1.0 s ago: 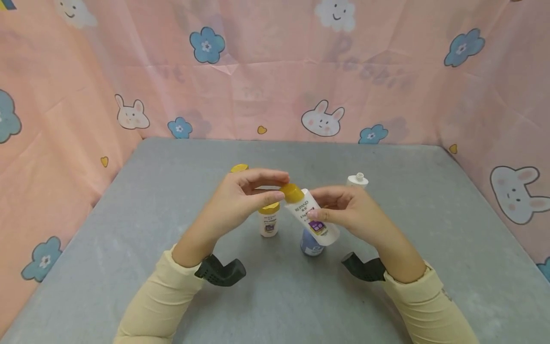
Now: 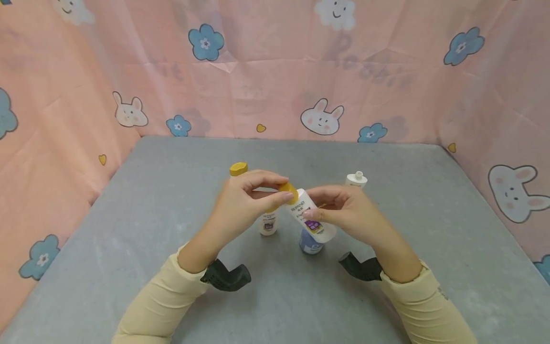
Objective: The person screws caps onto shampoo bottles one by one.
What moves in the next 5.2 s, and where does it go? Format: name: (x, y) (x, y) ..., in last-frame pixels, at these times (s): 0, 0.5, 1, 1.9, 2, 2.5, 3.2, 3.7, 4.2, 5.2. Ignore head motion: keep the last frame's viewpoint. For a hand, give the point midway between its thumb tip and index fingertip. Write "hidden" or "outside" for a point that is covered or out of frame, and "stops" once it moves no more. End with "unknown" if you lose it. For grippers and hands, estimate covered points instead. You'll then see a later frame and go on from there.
white shampoo bottle with purple label: (312, 217) (311, 217) (311, 217) (311, 218) (310, 218) (310, 218) (309, 219) (309, 222) (313, 231) (309, 215)

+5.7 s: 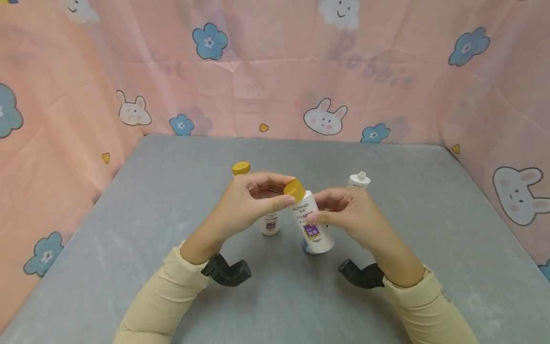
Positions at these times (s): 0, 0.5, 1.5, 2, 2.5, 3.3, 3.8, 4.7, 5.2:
white shampoo bottle with purple label: (311, 223) (314, 216) (314, 218) (312, 215) (312, 216) (312, 221) (312, 221) (314, 191) (296, 174)
yellow bottle cap: (295, 190) (295, 186) (296, 187) (296, 185) (296, 185) (298, 188) (298, 188) (307, 163) (292, 151)
left hand: (301, 192) (303, 188) (303, 188) (305, 186) (305, 186) (306, 187) (307, 184) (314, 167) (301, 154)
right hand: (311, 210) (313, 209) (313, 208) (312, 206) (311, 206) (313, 208) (312, 207) (323, 183) (328, 175)

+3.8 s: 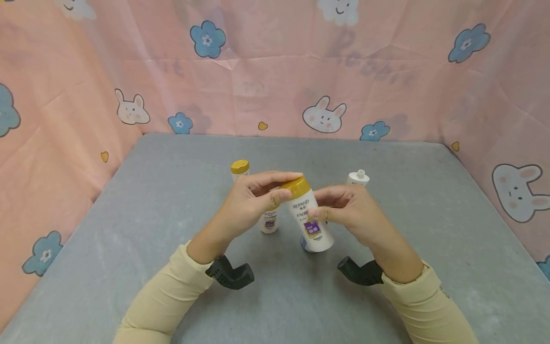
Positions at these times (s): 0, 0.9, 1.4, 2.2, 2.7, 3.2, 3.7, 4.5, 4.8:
white shampoo bottle with purple label: (310, 220) (312, 190) (294, 173) (285, 184) stops
yellow bottle cap: (297, 186) (306, 162) (291, 150) (285, 165) stops
left hand: (305, 183) (312, 166) (300, 153) (293, 167) (294, 169) (294, 161) (326, 171) (346, 181) (342, 187)
right hand: (311, 205) (321, 182) (327, 173) (328, 175) (329, 175) (336, 171) (365, 155) (373, 165) (367, 174)

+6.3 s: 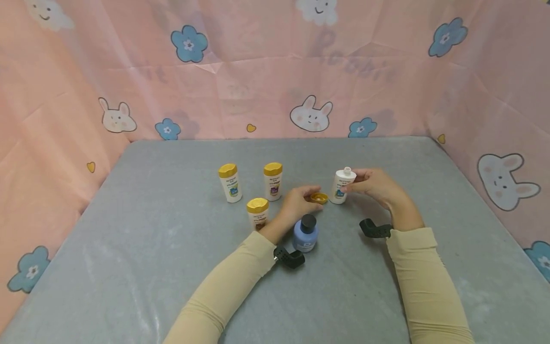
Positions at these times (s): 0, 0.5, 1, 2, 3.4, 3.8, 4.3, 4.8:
white shampoo bottle with teal label: (342, 186) (337, 185) (334, 179) (297, 199) (276, 209) (274, 212) (274, 203) (274, 202)
yellow bottle cap: (318, 199) (318, 200) (321, 173) (272, 170) (275, 190) (275, 193) (280, 184) (277, 183)
left hand: (329, 197) (327, 196) (330, 172) (281, 168) (286, 189) (287, 191) (276, 169) (287, 182)
right hand: (347, 183) (345, 180) (344, 172) (318, 178) (301, 203) (302, 204) (305, 196) (305, 196)

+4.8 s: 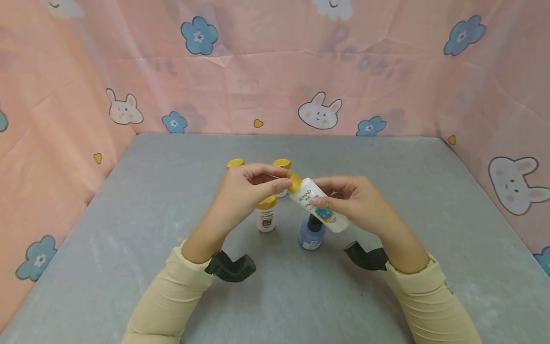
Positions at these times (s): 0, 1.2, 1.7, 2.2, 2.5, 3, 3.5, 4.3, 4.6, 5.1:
white shampoo bottle with teal label: (319, 205) (319, 208) (320, 213) (319, 210) (319, 206) (320, 208) (321, 208) (321, 212) (323, 217) (317, 207)

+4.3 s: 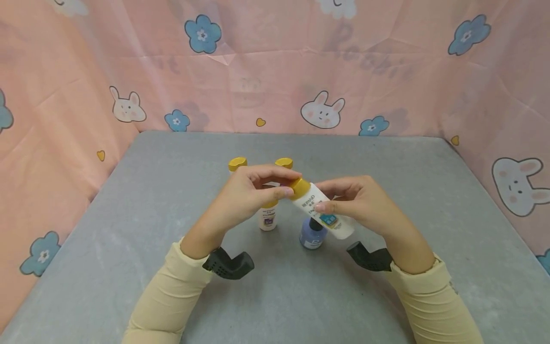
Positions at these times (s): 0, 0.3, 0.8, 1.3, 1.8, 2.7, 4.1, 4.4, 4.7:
white shampoo bottle with teal label: (323, 211) (325, 216) (320, 207) (323, 209) (323, 210) (323, 213) (329, 228) (322, 204) (322, 200)
yellow bottle cap: (299, 187) (299, 191) (297, 183) (298, 184) (299, 184) (300, 186) (305, 200) (301, 178) (298, 176)
left hand: (304, 184) (303, 186) (300, 177) (307, 183) (304, 179) (308, 186) (312, 197) (303, 174) (306, 174)
right hand: (319, 200) (319, 201) (316, 196) (318, 198) (318, 199) (319, 202) (323, 210) (318, 194) (318, 192)

